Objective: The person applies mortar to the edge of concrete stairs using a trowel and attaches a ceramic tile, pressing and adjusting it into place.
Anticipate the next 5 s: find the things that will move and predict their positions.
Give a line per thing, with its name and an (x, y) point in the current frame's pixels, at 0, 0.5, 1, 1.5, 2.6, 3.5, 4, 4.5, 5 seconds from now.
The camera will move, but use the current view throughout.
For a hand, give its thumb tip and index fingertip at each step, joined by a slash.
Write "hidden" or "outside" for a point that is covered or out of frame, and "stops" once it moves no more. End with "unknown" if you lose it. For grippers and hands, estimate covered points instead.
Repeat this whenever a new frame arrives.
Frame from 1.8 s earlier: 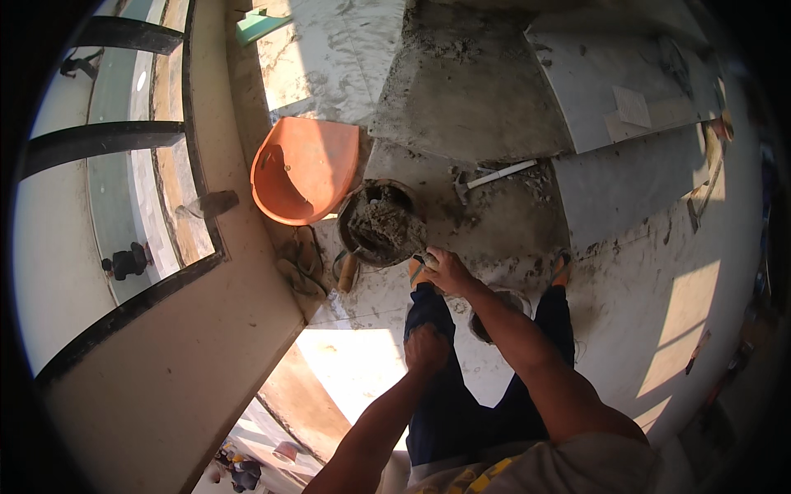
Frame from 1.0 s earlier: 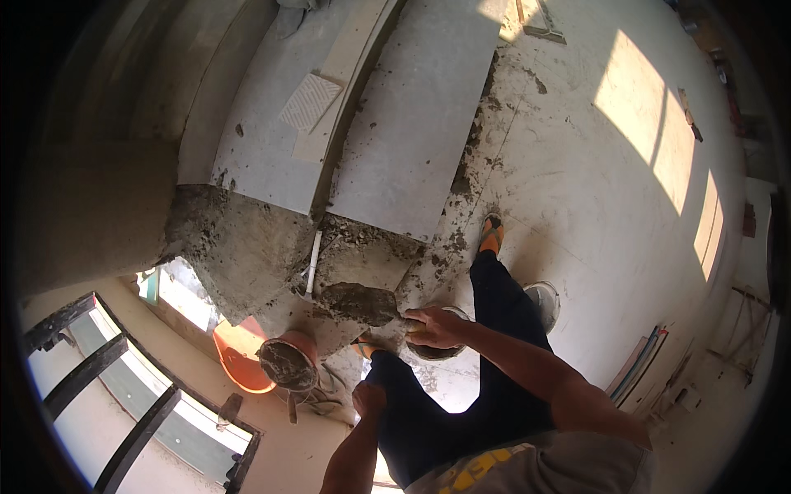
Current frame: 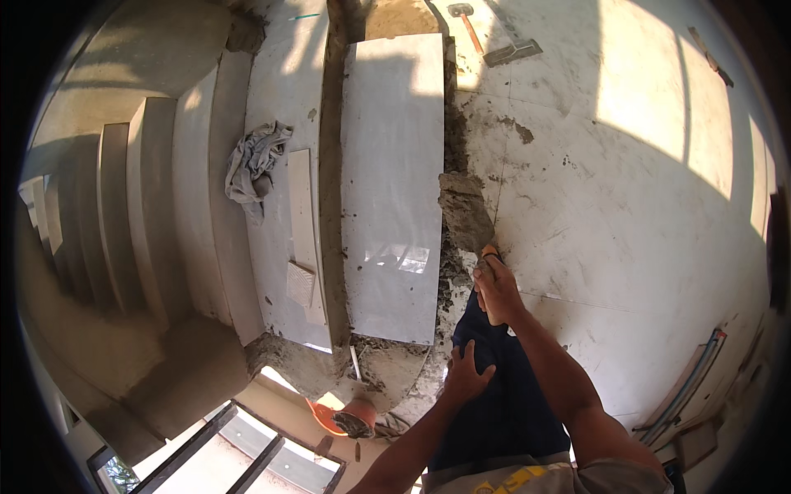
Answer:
pointed steel trowel with wooden handle: (472, 226) (452, 122) (350, 116) (351, 118) (334, 124) (332, 192) (340, 117) (342, 152) (339, 190)
left hand: (488, 362)/(467, 343) (507, 314)/(486, 302) (510, 294)/(484, 294) (511, 286)/(488, 286) (503, 269)/(481, 273) (498, 270)/(480, 269) (494, 277)/(477, 276) stops
right hand: (475, 271)/(474, 268) (439, 153)/(442, 160) (349, 141)/(354, 134) (358, 129)/(359, 145) (347, 123)/(349, 141) (345, 194)/(350, 210) (359, 117)/(369, 131) (359, 153)/(372, 164) (356, 192)/(367, 206)

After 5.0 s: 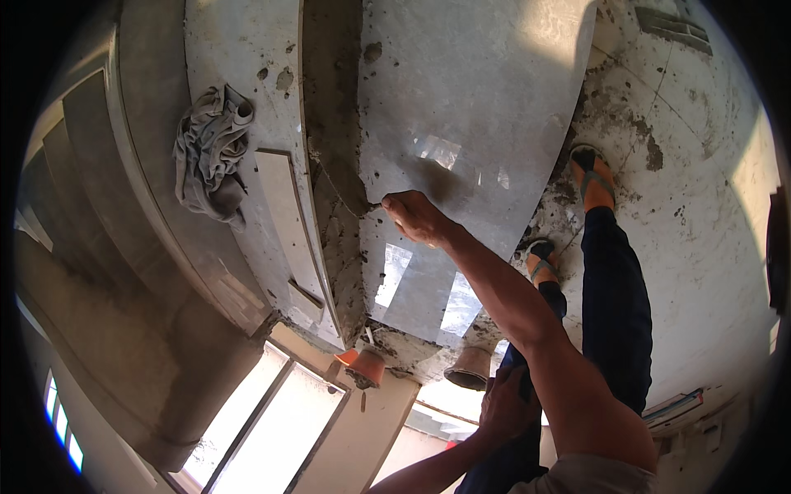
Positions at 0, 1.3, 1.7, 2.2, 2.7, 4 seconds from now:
pointed steel trowel with wooden handle: (352, 194) (363, 132) (338, 168) (344, 222) (353, 169) (341, 124)
left hand: (539, 392)/(523, 366) (541, 400)/(526, 376) (545, 407)/(533, 381) (540, 415)/(519, 389) (542, 416)/(519, 390) (548, 400)/(529, 377)
right hand: (382, 201)/(397, 221) (383, 141)/(385, 171) (356, 175)/(366, 203) (359, 233)/(366, 248) (366, 183)/(365, 213) (357, 129)/(362, 160)

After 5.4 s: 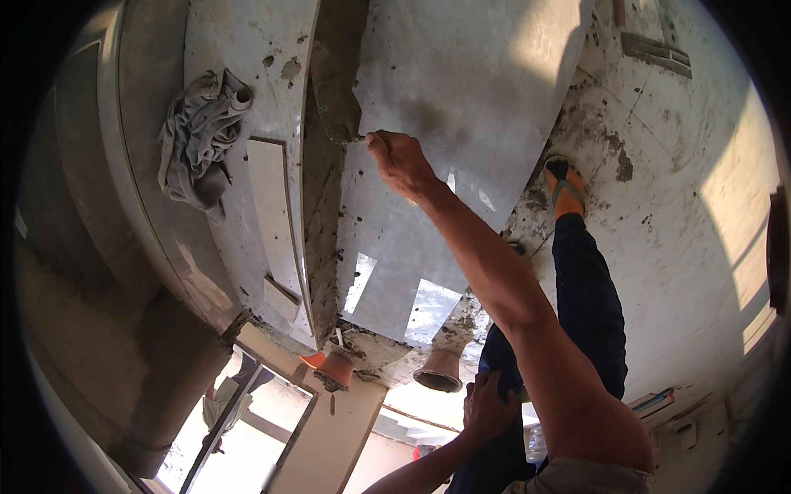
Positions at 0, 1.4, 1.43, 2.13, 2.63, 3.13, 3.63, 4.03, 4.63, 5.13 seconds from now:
pointed steel trowel with wooden handle: (341, 119) (331, 224) (333, 231) (339, 219) (389, 319) (368, 235) (333, 215) (347, 225) (344, 245) (332, 267)
left hand: (512, 393)/(498, 372) (518, 410)/(498, 387) (519, 409)/(500, 386) (532, 413)/(514, 391) (536, 403)/(521, 388) (566, 389)/(552, 378) (572, 384)/(562, 377) (553, 394)/(547, 385) (530, 403)/(529, 393) (515, 407)/(516, 396)
right hand: (366, 137)/(377, 160) (342, 223)/(342, 248) (345, 229)/(347, 253) (349, 226)/(352, 247) (408, 341)/(415, 329) (399, 233)/(386, 222) (362, 211)/(350, 197) (373, 224)/(361, 212) (371, 254)/(359, 242) (350, 269)/(342, 257)

